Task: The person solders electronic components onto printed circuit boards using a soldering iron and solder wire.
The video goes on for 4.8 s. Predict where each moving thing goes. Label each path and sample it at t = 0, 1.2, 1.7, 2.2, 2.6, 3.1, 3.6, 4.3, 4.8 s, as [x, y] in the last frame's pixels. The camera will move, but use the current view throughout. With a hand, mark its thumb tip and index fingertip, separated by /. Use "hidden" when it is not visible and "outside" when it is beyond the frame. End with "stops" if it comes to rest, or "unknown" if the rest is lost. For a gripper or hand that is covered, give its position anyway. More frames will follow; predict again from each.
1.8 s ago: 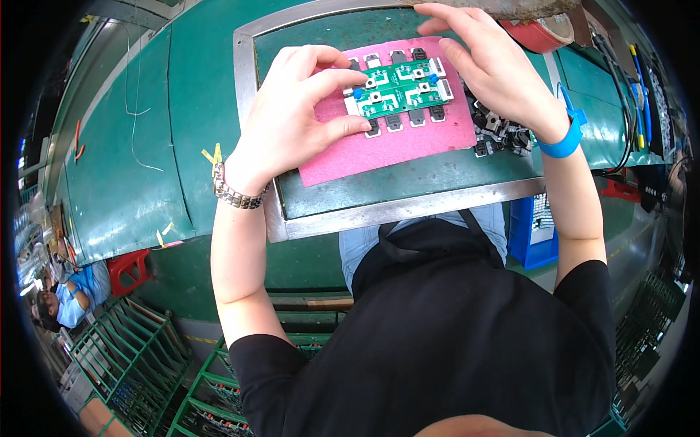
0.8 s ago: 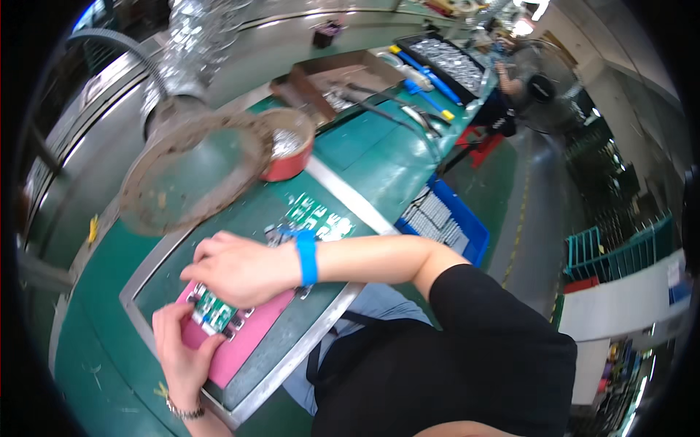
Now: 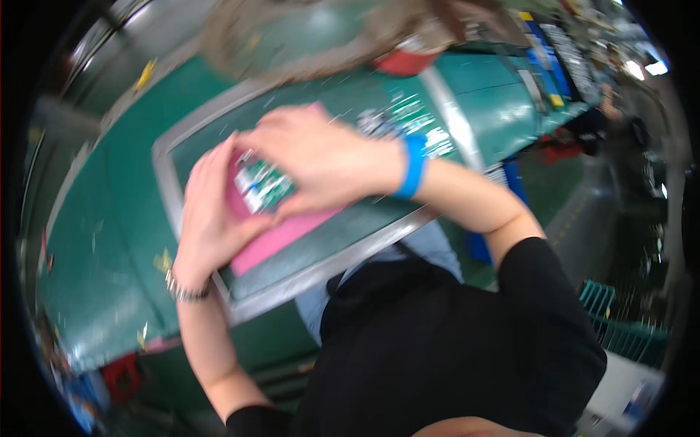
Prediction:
green circuit board with components: [273, 178] [273, 178] [273, 178] [273, 178] [273, 178] [284, 170] [286, 167] stops
right hand: [287, 205]/[244, 140] [321, 180]/[281, 127] [333, 175]/[297, 121] [327, 185]/[292, 124] [341, 179]/[328, 119] [334, 184]/[332, 131] [335, 156]/[337, 116] [342, 146]/[351, 113] [338, 177]/[356, 164]

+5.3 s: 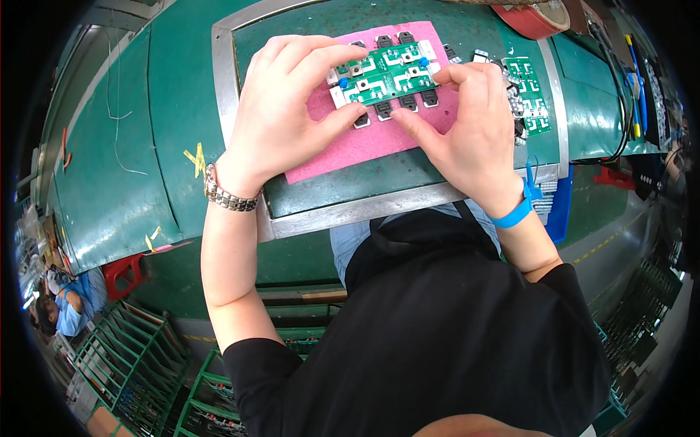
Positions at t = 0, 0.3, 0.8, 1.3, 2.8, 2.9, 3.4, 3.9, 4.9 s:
green circuit board with components: [385, 74] [383, 75] [381, 76] [384, 76] [421, 84] stops
pink foam pad: [366, 101] [366, 101] [366, 101] [366, 101] [366, 101] [366, 101] [361, 92] [371, 87] [395, 93]
left hand: [346, 102]/[362, 56] [339, 108]/[350, 49] [346, 118]/[347, 30] [352, 121]/[353, 29] [322, 107]/[295, 21] [304, 101]/[274, 29] [311, 149]/[260, 93] [302, 135]/[265, 76] [313, 115]/[271, 75]
right hand: [412, 110]/[444, 78] [411, 108]/[442, 74] [395, 112]/[421, 59] [394, 118]/[413, 58] [616, 81]/[606, 70] [613, 70]/[605, 59] [596, 43]/[587, 37] [588, 68]/[578, 59] [574, 77]/[567, 72]

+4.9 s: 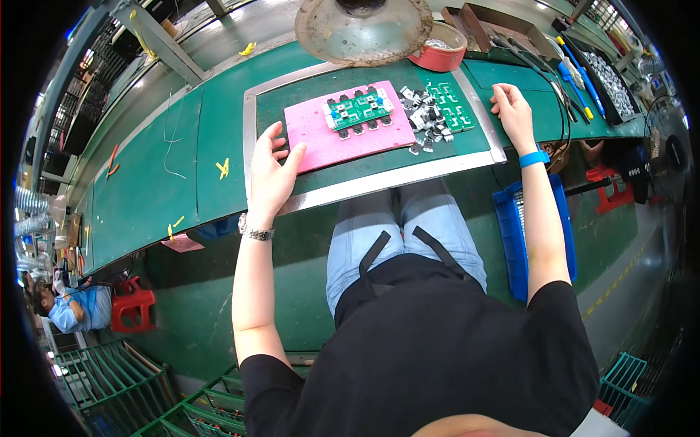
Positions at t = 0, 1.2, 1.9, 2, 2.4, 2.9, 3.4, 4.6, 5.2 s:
soldering iron: [527, 62] [527, 62] [527, 62] [527, 62] [541, 65] [548, 90] [516, 95] [487, 100] [461, 87]
length of solder wire: [171, 142] [178, 139] [252, 91] [279, 89] [296, 99] [299, 94] [322, 87] hidden [316, 96]
left hand: [299, 146]/[276, 123] [178, 155]/[178, 148] [282, 91]/[294, 86] [288, 87]/[302, 78] [311, 106]/[319, 101] [315, 100]/[324, 91] [346, 98]/[356, 92] [355, 92]/[361, 76] [345, 153]/[341, 87]
right hand: [495, 87]/[493, 88] [502, 87]/[496, 85] [533, 64]/[526, 57] [540, 60]/[543, 59] [556, 70]/[548, 64] [574, 112]/[561, 96] [540, 127]/[534, 107] [506, 124]/[500, 105] [459, 124]/[461, 107]

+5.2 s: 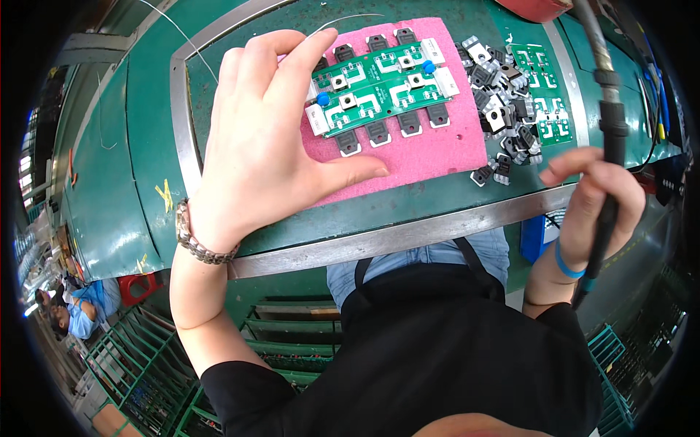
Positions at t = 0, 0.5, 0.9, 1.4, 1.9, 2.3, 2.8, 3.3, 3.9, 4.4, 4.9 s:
soldering iron: [612, 126] [468, 63] [467, 60] [483, 54] [542, 65] [616, 131] [595, 122] [591, 133] [581, 157] [585, 149] [581, 146]
length of solder wire: [287, 49] [288, 55] [287, 56] [271, 46] [272, 51] [271, 51] [292, 51] [263, 38] [273, 38] outside outside
left hand: [351, 158]/[340, 33] [355, 140]/[342, 28] [356, 141]/[340, 31] [329, 113]/[322, 30] [271, 61]/[276, 6] [250, 64]/[264, 47] [282, 74]/[325, 44] [256, 54]/[270, 14] [281, 50]/[294, 35] [351, 33]/[399, 28] [323, 30]/[373, 25]
right hand: [581, 194]/[595, 159] [431, 137]/[440, 88] [436, 129]/[441, 85] [451, 124]/[458, 80] [523, 150]/[544, 60] [632, 182]/[632, 120] [604, 165]/[610, 118] [604, 168]/[602, 121] [590, 193]/[607, 160] [593, 187]/[610, 154] [588, 186]/[605, 152]

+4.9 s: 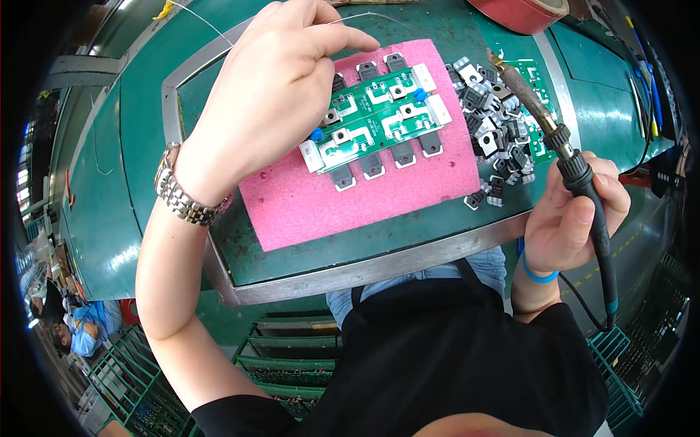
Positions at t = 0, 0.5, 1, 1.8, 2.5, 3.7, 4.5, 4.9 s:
soldering iron: [575, 173] [575, 171] [573, 165] [545, 219] [496, 116] [464, 110] [578, 220] [532, 219]
length of solder wire: [330, 23] [317, 30] [298, 32] [357, 101] [294, 90] [287, 98] [330, 94] [354, 107]
left hand: [310, 57]/[361, 48] [305, 60]/[365, 52] [283, 38]/[300, 19] [331, 112]/[334, 100] [328, 145]/[301, 73] [323, 159]/[308, 75] [302, 110]/[302, 93] [336, 117]/[336, 107]
right hand: [582, 207]/[599, 169] [581, 206]/[599, 167] [583, 207]/[595, 157] [531, 253]/[578, 219] [438, 164]/[462, 138] [396, 182]/[424, 141] [580, 275]/[609, 197] [517, 253]/[566, 226]

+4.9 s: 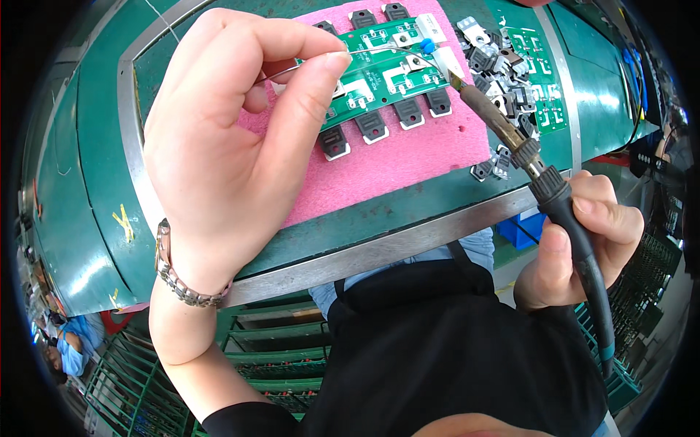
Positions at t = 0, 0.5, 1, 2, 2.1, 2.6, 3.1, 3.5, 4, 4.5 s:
soldering iron: [552, 193] [542, 184] [546, 183] [551, 181] [551, 180] [549, 179] [552, 176] [563, 187] [549, 178] [553, 172]
left hand: [325, 66]/[327, 53] [323, 72]/[320, 57] [336, 71]/[334, 56] [327, 73]/[327, 58] [325, 68]/[325, 53] [310, 67]/[311, 51] [328, 76]/[329, 62] [303, 69]/[303, 58] [311, 77]/[310, 66] [316, 74]/[315, 62]
right hand: [535, 230]/[590, 202] [526, 222]/[579, 194] [536, 228]/[580, 196] [542, 231]/[583, 193] [541, 229]/[582, 192] [544, 233]/[585, 191] [553, 237]/[590, 188] [566, 252]/[601, 203] [552, 232]/[585, 184] [557, 224]/[586, 177]

